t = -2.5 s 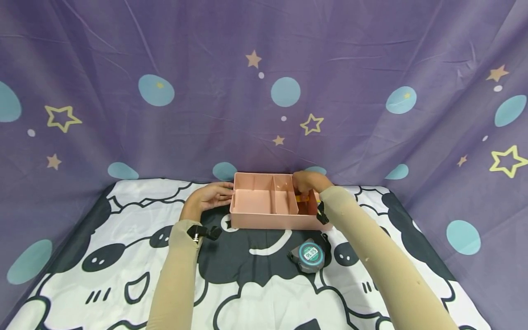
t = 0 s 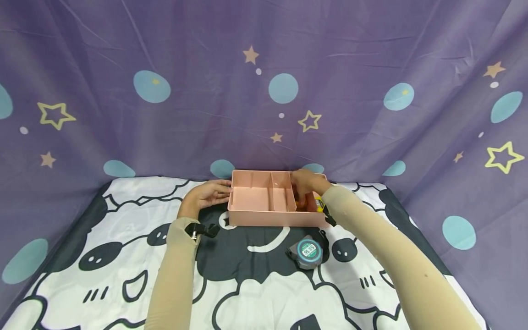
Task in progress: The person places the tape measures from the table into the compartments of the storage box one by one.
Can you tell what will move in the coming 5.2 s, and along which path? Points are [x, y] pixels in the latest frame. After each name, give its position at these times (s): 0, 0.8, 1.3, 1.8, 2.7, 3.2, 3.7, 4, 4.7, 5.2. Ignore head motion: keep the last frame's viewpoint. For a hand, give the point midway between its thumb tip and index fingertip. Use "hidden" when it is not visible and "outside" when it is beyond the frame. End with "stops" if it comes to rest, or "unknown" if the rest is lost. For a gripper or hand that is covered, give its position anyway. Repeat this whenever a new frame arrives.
right hand: [291, 199] [285, 199] [285, 198] [289, 199] [292, 195] [292, 187] [286, 185] [285, 191] [288, 210] [284, 223]

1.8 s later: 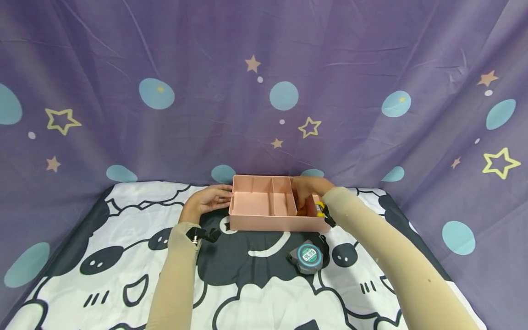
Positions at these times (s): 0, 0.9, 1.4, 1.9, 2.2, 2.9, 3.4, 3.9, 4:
right hand: [289, 203] [293, 199] [293, 191] [287, 189] [285, 195] [288, 214] [285, 227] [284, 242] [284, 245]

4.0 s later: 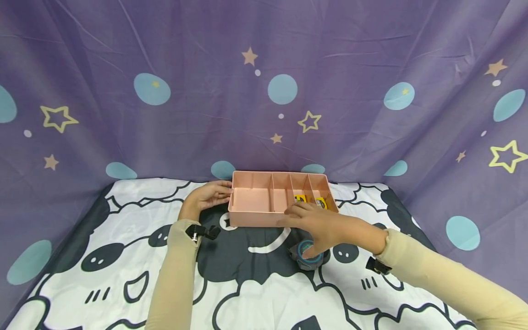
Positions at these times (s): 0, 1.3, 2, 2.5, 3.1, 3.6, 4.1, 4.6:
right hand: [283, 242] [292, 260] [295, 263] [294, 264] [294, 264] [294, 264] [294, 262] [294, 257]

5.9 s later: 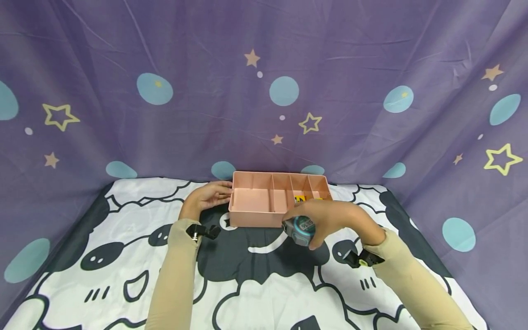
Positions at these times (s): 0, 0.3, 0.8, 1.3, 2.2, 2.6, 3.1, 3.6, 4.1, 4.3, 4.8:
gray and teal tape measure: [300, 229] [300, 227] [296, 215] [291, 199] [282, 166] [280, 166] [276, 163] [273, 164] [267, 169] [266, 171] [266, 174]
right hand: [290, 235] [289, 232] [285, 222] [278, 202] [269, 169] [267, 169] [264, 166] [261, 167] [255, 171] [254, 173] [254, 177]

